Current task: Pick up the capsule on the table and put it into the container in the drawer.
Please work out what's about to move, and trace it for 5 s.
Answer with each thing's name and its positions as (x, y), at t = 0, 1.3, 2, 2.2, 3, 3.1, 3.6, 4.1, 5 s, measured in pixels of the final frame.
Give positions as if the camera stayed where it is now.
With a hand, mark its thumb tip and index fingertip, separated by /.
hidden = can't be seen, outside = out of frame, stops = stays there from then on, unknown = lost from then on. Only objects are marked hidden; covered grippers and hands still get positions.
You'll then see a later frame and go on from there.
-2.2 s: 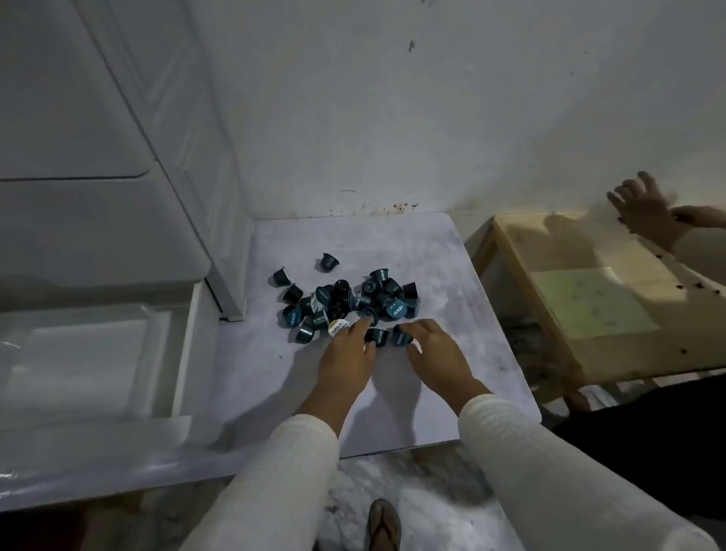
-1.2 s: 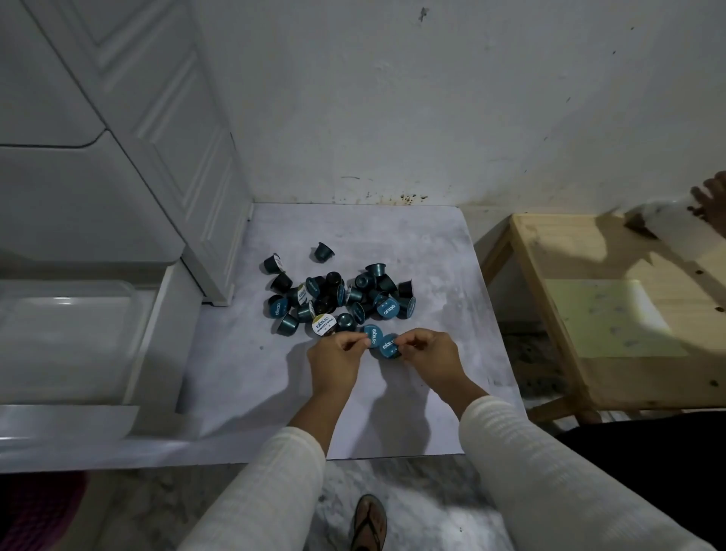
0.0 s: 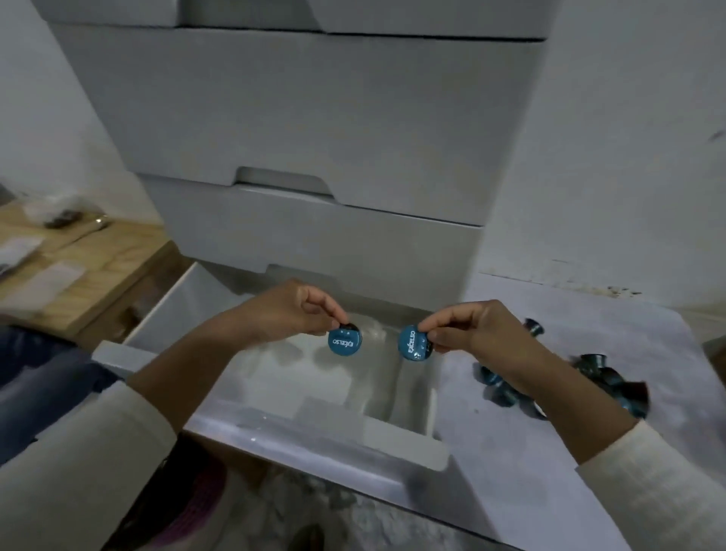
teal coffee capsule: (345, 339) (239, 371) stops
teal coffee capsule: (414, 343) (259, 375) stops
teal coffee capsule: hidden hidden hidden hidden hidden hidden (505, 393) (518, 393) (387, 338)
white-lidded coffee capsule: (541, 403) (541, 403) (541, 403) (541, 403) (541, 403) (541, 403) (540, 404) (533, 407) (443, 334)
left hand: (336, 327)/(348, 324) (242, 351)/(249, 360) (253, 325)/(266, 317) (267, 311)/(272, 287) (495, 361)/(489, 335) (522, 374)/(514, 352) (509, 387)/(504, 379) (513, 394)/(514, 387) (388, 318)/(404, 327)
right hand: (431, 335)/(420, 329) (268, 367)/(263, 362) (267, 338)/(278, 323) (273, 330)/(291, 302) (511, 382)/(517, 357) (538, 395)/(544, 370) (550, 406)/(543, 397) (550, 407)/(542, 398) (456, 321)/(442, 320)

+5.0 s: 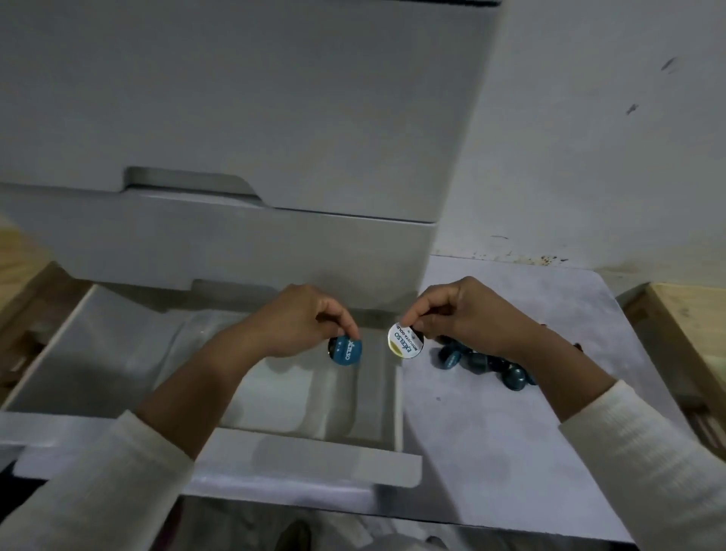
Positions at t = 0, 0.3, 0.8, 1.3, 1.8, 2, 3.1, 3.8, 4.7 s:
teal coffee capsule: (345, 350) (251, 378) (227, 411) stops
white-lidded coffee capsule: (405, 340) (291, 369) (261, 410) (252, 414) stops
teal coffee capsule: hidden hidden hidden hidden hidden hidden (456, 354) (452, 342) (329, 356)
white-lidded coffee capsule: hidden hidden hidden hidden hidden hidden (480, 361) (476, 352) (366, 354)
left hand: (343, 327)/(362, 335) (252, 361)/(265, 368) (226, 395)/(237, 397) (223, 397)/(231, 396) (243, 338)/(251, 316) (260, 333)/(259, 294) (453, 356)/(454, 343) (442, 334)/(444, 327) (324, 339)/(339, 338)
right hand: (416, 324)/(402, 325) (301, 353)/(289, 354) (269, 395)/(258, 393) (264, 400)/(256, 396) (255, 353)/(272, 323) (267, 344)/(298, 319) (501, 361)/(482, 346) (487, 339)/(482, 340) (377, 339)/(366, 338)

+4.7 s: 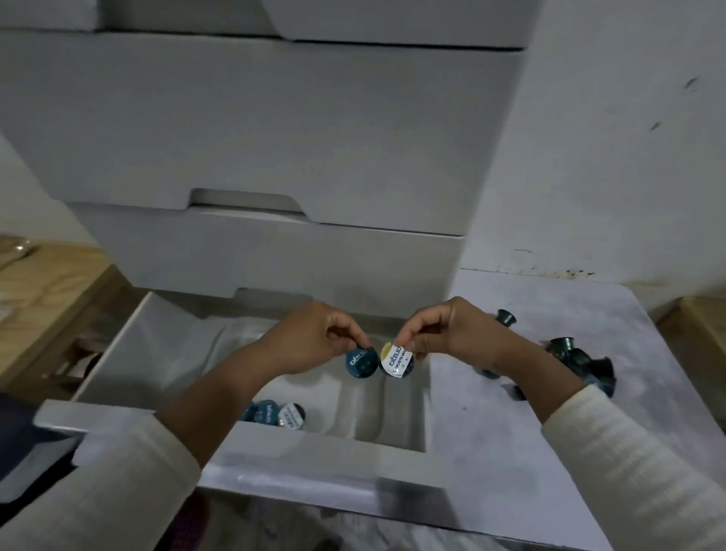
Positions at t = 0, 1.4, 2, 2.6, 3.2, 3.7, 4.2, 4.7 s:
teal coffee capsule: (362, 361) (305, 419) stops
white-lidded coffee capsule: (397, 359) (333, 422) stops
teal coffee capsule: hidden hidden hidden (519, 391) (519, 391) (535, 393) (531, 375) (506, 334)
teal coffee capsule: hidden hidden hidden hidden (564, 385) (558, 383) (560, 378) (535, 340)
left hand: (357, 345)/(371, 344) (303, 406)/(313, 395) (302, 349)/(295, 319) (416, 364)/(405, 342) (542, 399)/(526, 373) (536, 373)/(530, 387) (528, 368)/(533, 361) (495, 321)/(510, 316)
right hand: (408, 346)/(397, 344) (327, 406)/(325, 399) (324, 364)/(337, 336) (434, 371)/(438, 351) (581, 416)/(576, 396) (566, 387)/(558, 376) (579, 376)/(569, 368) (558, 335)/(546, 327)

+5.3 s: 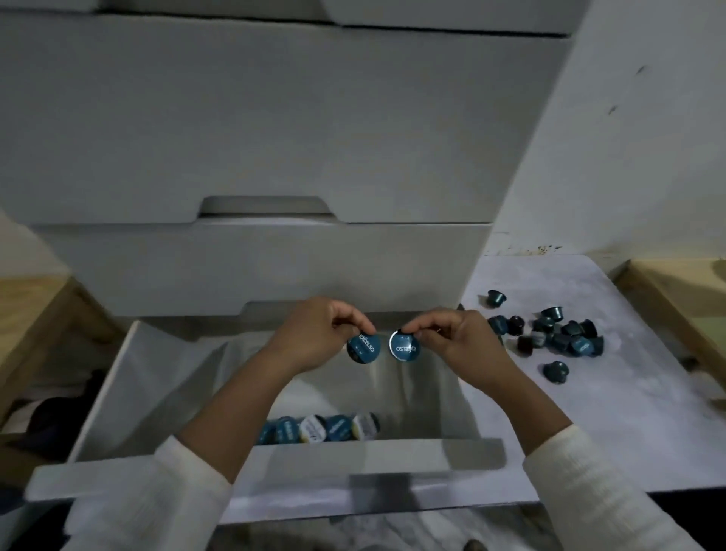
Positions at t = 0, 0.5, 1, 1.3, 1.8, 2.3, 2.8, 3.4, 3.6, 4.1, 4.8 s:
teal coffee capsule: (363, 347) (236, 395) (237, 406) stops
teal coffee capsule: (404, 345) (276, 388) (262, 404) stops
white-lidded coffee capsule: (492, 346) (492, 346) (492, 346) (492, 346) (492, 346) hidden hidden (497, 340) (503, 344) (524, 350) (430, 348)
teal coffee capsule: (556, 371) (556, 371) (556, 371) (556, 371) (556, 371) (556, 371) (556, 371) (547, 362) (541, 358) (547, 360) (477, 342)
left hand: (355, 327)/(375, 331) (231, 375)/(245, 386) (225, 379)/(244, 386) (234, 376)/(245, 375) (277, 355)/(271, 322) (472, 337)/(475, 292) (512, 349)/(513, 326) (497, 341)/(499, 341) (501, 345)/(501, 342) (517, 343)/(520, 337) (424, 331)/(444, 330)
right hand: (416, 332)/(403, 330) (284, 372)/(273, 374) (275, 391)/(269, 384) (265, 381)/(265, 372) (289, 351)/(308, 321) (489, 338)/(493, 320) (559, 364)/(550, 349) (548, 367)/(535, 345) (550, 368)/(541, 357) (564, 359)/(555, 351) (491, 328)/(479, 328)

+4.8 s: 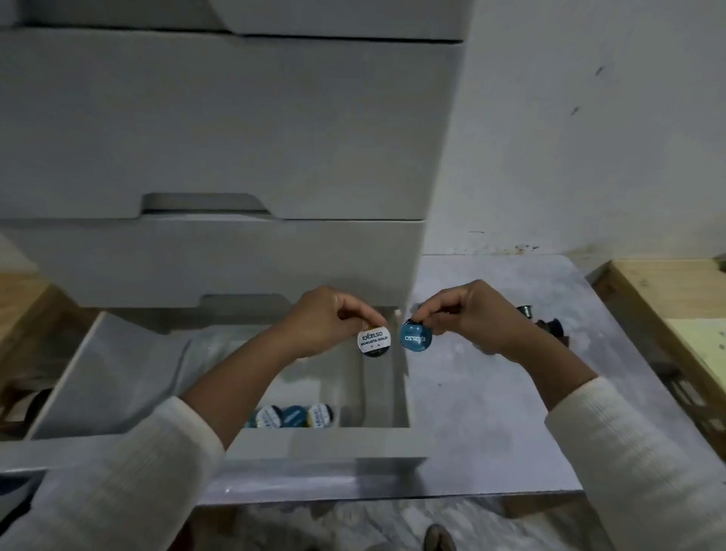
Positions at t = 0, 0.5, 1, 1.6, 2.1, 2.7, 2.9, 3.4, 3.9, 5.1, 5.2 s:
white-lidded coffee capsule: (373, 341) (249, 384) (244, 391) stops
teal coffee capsule: (415, 335) (281, 378) (277, 388) (269, 392) stops
teal coffee capsule: (437, 324) (437, 324) (437, 324) (437, 324) (437, 324) (437, 324) (437, 324) (442, 323) (457, 329) (310, 360) (293, 368)
teal coffee capsule: (462, 322) (462, 322) (462, 322) (462, 322) (462, 322) (462, 322) (462, 322) (459, 321) (464, 316) (348, 356) (329, 363)
left hand: (366, 324)/(384, 323) (243, 370)/(256, 372) (238, 378)/(249, 382) (239, 361)/(251, 354) (287, 341)/(274, 307) (451, 315)/(448, 302) (442, 316)/(437, 315) (441, 314)/(442, 314) (453, 323)/(453, 320) (301, 348)/(313, 349) (285, 354)/(296, 356)
right hand: (429, 322)/(416, 321) (291, 365)/(279, 364) (287, 376)/(277, 374) (273, 363)/(275, 350) (303, 343)/(321, 319) (474, 319)/(474, 303) (480, 315)/(471, 301) (464, 317)/(453, 314) (479, 311)/(468, 310) (360, 347)/(347, 345) (339, 352)/(326, 351)

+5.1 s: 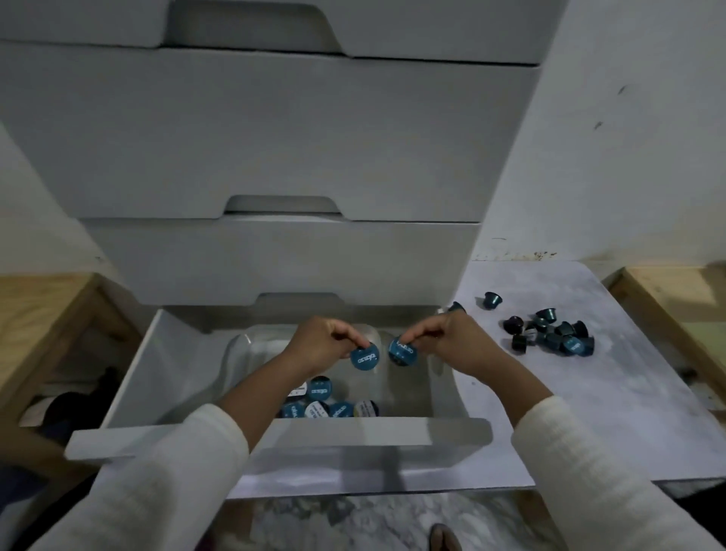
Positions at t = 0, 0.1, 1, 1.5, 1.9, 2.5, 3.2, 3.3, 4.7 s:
teal coffee capsule: (364, 356) (346, 364) (337, 391) (337, 390) (337, 390) (337, 390) (337, 390) (337, 390) hidden
teal coffee capsule: (402, 351) (381, 359) (361, 387) (360, 387) (360, 387) (360, 387) (360, 387) (360, 387) hidden
white-lidded coffee capsule: (531, 336) (531, 336) (531, 336) (531, 336) (531, 336) (531, 336) (542, 332) (537, 332) (501, 317)
teal coffee capsule: (573, 345) (573, 345) (573, 345) (573, 345) (573, 345) (573, 345) (571, 345) (567, 344) (535, 305)
left hand: (357, 344)/(367, 345) (339, 350)/(349, 352) (330, 375)/(343, 376) (330, 361)/(337, 348) (364, 336)/(358, 300) (525, 336)/(521, 306) (550, 332)/(532, 315) (544, 328)/(530, 320) (486, 307)/(507, 306)
right hand: (415, 343)/(402, 341) (392, 347)/(380, 347) (367, 370)/(357, 374) (355, 357)/(354, 346) (382, 344)/(389, 317) (549, 350)/(555, 327) (582, 346)/(572, 335) (579, 344)/(568, 334) (554, 300)/(546, 295)

